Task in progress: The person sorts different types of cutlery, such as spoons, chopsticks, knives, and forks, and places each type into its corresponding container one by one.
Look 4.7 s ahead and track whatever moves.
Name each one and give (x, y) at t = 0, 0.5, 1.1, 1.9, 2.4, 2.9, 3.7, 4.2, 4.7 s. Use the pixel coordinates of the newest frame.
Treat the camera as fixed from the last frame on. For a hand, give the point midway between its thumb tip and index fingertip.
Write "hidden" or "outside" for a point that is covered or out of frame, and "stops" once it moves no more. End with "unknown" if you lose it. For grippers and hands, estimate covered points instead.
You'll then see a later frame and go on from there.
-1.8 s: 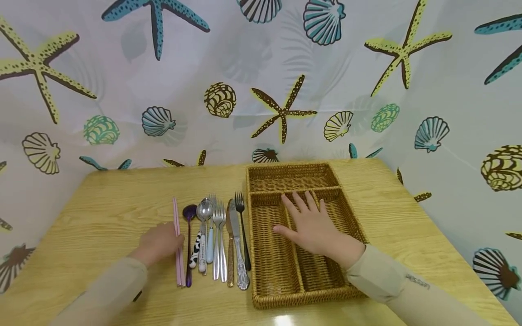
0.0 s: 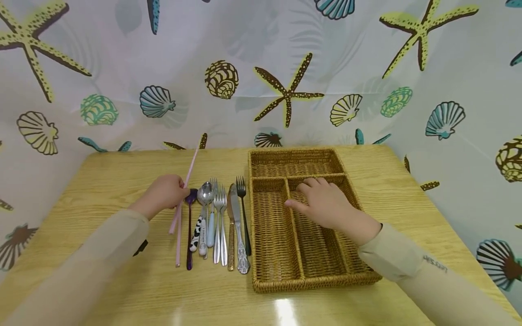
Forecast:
pink chopstick: (185, 187) (231, 171) (281, 184) (291, 167) (292, 162) (289, 168) (286, 173) stops
pink chopstick: (179, 225) (179, 225) (179, 225) (179, 225) (179, 225) (179, 225) (177, 217) (171, 207) (197, 176)
left hand: (190, 192) (231, 179) (267, 186) (186, 219) (186, 226) (182, 227) (183, 225) (180, 216) (199, 187)
right hand: (293, 194) (290, 178) (281, 184) (297, 168) (297, 165) (298, 169) (299, 170) (295, 165) (281, 156)

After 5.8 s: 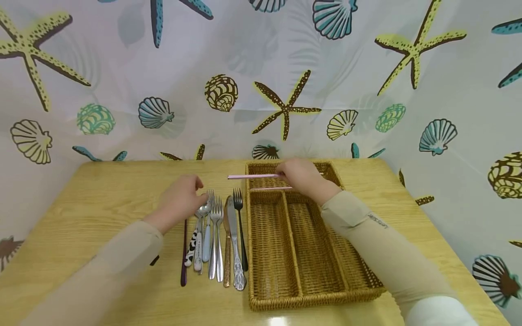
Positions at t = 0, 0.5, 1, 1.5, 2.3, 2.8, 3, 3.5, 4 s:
pink chopstick: (273, 176) (283, 179) (286, 185) (286, 186) (287, 192) stops
purple spoon: (184, 242) (184, 242) (184, 241) (183, 242) (183, 220) (211, 214) (226, 209) (253, 213) (279, 209)
left hand: (210, 193) (188, 231) (188, 230) (189, 231) (191, 213) (217, 206) (233, 204) (258, 209) (257, 212)
right hand: (279, 178) (287, 180) (293, 185) (295, 184) (292, 182) (279, 187) (270, 190) (260, 196) (274, 194)

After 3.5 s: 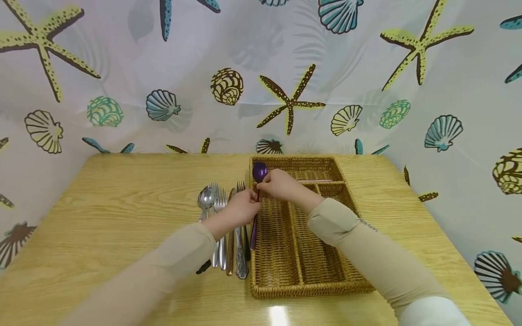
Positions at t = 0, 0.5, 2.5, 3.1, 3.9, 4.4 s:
purple spoon: (257, 205) (282, 202) (340, 237) stops
white-handled spoon: (204, 212) (204, 212) (203, 216) (199, 215) (203, 201) (233, 196)
left hand: (261, 202) (261, 204) (209, 225) (204, 221) (208, 208) (236, 206)
right hand: (263, 189) (277, 187) (332, 212) (330, 204) (325, 194) (303, 188)

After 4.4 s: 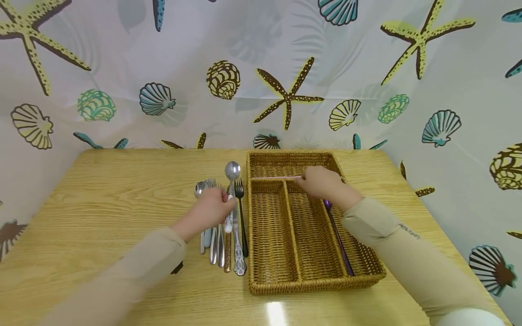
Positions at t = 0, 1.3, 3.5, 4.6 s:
white-handled spoon: (231, 197) (295, 198) (330, 213) hidden
plain silver spoon: (202, 238) (202, 238) (197, 214) (219, 208)
left hand: (233, 203) (255, 206) (206, 207) (226, 202)
right hand: (301, 184) (293, 188) (329, 209) (312, 194)

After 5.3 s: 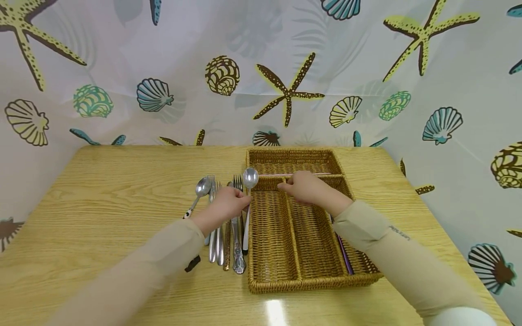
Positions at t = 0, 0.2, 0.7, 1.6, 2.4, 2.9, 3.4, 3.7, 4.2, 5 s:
plain silver spoon: (248, 210) (258, 208) (273, 210) (321, 209) (336, 222) (336, 225) stops
spoon with cow-print handle: (191, 209) (191, 209) (191, 209) (191, 209) (191, 210) (189, 208) (191, 203) (198, 201) (213, 198) (254, 197)
left hand: (250, 202) (260, 202) (275, 201) (214, 197) (190, 219) (191, 218) (193, 213) (201, 211) (218, 205) (257, 206)
right hand: (285, 192) (277, 193) (272, 196) (313, 194) (329, 206) unknown

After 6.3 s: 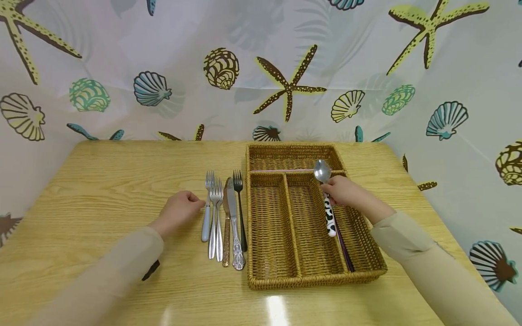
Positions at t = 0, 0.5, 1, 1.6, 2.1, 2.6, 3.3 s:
spoon with cow-print handle: (327, 198) (337, 214) (337, 220) (338, 224) stops
fork with light blue handle: (207, 207) (207, 207) (206, 207) (202, 206) (204, 198) (221, 200) (256, 201)
left hand: (208, 202) (211, 212) (210, 216) (208, 212) (213, 203) (228, 202) (261, 204)
right hand: (322, 191) (332, 205) (333, 212) (330, 202) (329, 194) (317, 185) (284, 184)

